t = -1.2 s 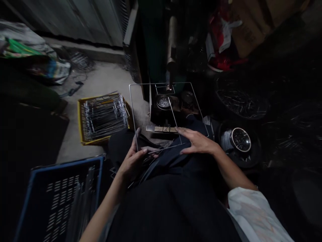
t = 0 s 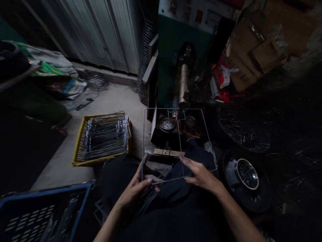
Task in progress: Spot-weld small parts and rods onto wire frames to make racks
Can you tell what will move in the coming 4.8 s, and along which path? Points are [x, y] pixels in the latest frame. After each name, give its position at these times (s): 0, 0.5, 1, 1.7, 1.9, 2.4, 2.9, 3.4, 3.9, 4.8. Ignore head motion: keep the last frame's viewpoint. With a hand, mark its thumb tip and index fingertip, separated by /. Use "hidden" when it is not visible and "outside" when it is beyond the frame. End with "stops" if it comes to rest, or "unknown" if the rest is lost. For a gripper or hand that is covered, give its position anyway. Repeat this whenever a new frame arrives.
rectangular wire frame: [177, 143] [176, 140] [178, 148] [185, 163] [185, 169] [171, 162] [177, 165] [179, 162] [178, 158] [178, 146]
straight metal rod: [180, 145] [181, 143] [181, 150] [186, 155] [188, 155] [179, 161] [179, 164] [181, 160] [181, 158] [179, 146]
left hand: [152, 178]/[145, 157] [153, 174]/[149, 156] [153, 181]/[145, 162] [155, 204]/[152, 175] [160, 215]/[153, 183] [151, 206]/[141, 179] [152, 204]/[143, 179] [153, 201]/[144, 176] [152, 196]/[144, 172] [151, 179]/[146, 159]
right hand: [187, 179]/[180, 157] [186, 176]/[180, 154] [183, 184]/[182, 160] [181, 177]/[182, 175] [182, 167]/[181, 165] [182, 185]/[182, 176] [185, 205]/[180, 178] [188, 198]/[180, 177] [188, 197]/[179, 176] [184, 182]/[178, 162]

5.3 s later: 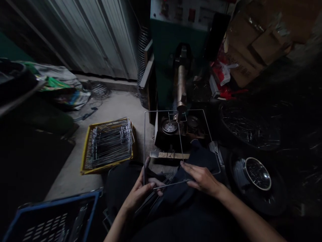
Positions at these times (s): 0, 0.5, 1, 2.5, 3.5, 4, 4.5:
rectangular wire frame: [180, 145] [180, 144] [180, 145] [181, 145] [175, 108] [173, 104] [173, 104]
straight metal rod: [181, 146] [182, 148] [182, 148] [183, 149] [178, 110] [174, 104] [173, 104]
left hand: [155, 183]/[147, 161] [156, 183]/[149, 162] [155, 181]/[148, 162] [156, 183]/[154, 165] [160, 129]/[154, 118] [157, 126]/[150, 114] [156, 126]/[149, 114]
right hand: [189, 183]/[180, 163] [189, 185]/[180, 164] [189, 183]/[181, 165] [186, 174]/[184, 172] [179, 118]/[181, 121] unknown

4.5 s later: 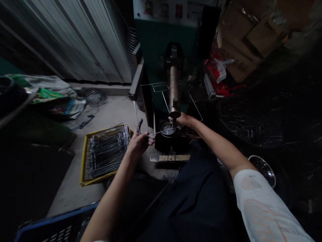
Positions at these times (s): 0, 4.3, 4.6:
rectangular wire frame: [167, 108] [171, 173] [168, 171]
left hand: [150, 133]/[143, 120] [154, 197]/[148, 206] [151, 197]/[146, 205]

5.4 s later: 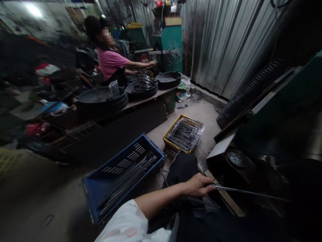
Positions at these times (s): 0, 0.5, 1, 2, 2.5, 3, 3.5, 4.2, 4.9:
rectangular wire frame: [249, 193] [247, 191] [241, 181] [245, 173] [247, 170] [248, 168] [251, 169] hidden hidden
left hand: [215, 190]/[213, 192] [215, 189]/[213, 192] [214, 183]/[208, 189] [219, 177]/[214, 182] [224, 174]/[219, 178] [227, 171]/[222, 176] [232, 172]/[226, 177] unknown

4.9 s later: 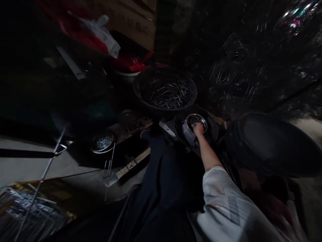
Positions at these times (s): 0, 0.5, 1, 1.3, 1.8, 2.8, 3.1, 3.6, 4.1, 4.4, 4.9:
rectangular wire frame: hidden [34, 204] [38, 191] [38, 194] [50, 168] [66, 154] [66, 146] [58, 141] [54, 141] [53, 138] [62, 131]
right hand: [193, 125]/[194, 125] [189, 123]/[188, 122] [105, 176]/[116, 167] [22, 224]/[49, 210] [39, 200]/[59, 190] [47, 185]/[62, 181] [50, 174]/[63, 170] [45, 170]/[58, 166] [41, 168]/[51, 165] [44, 164]/[57, 162] [49, 154]/[64, 153]

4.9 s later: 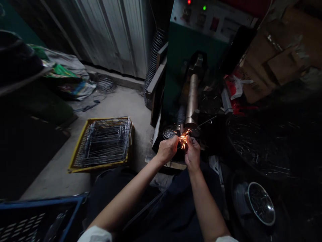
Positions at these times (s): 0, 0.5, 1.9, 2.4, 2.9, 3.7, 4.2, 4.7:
rectangular wire frame: [196, 127] [180, 147] hidden hidden hidden hidden hidden hidden
left hand: [176, 140]/[177, 142] [158, 175]/[157, 171] [165, 183]/[163, 182] unknown
right hand: [188, 135]/[186, 137] [172, 178]/[172, 175] [161, 176]/[160, 175] unknown

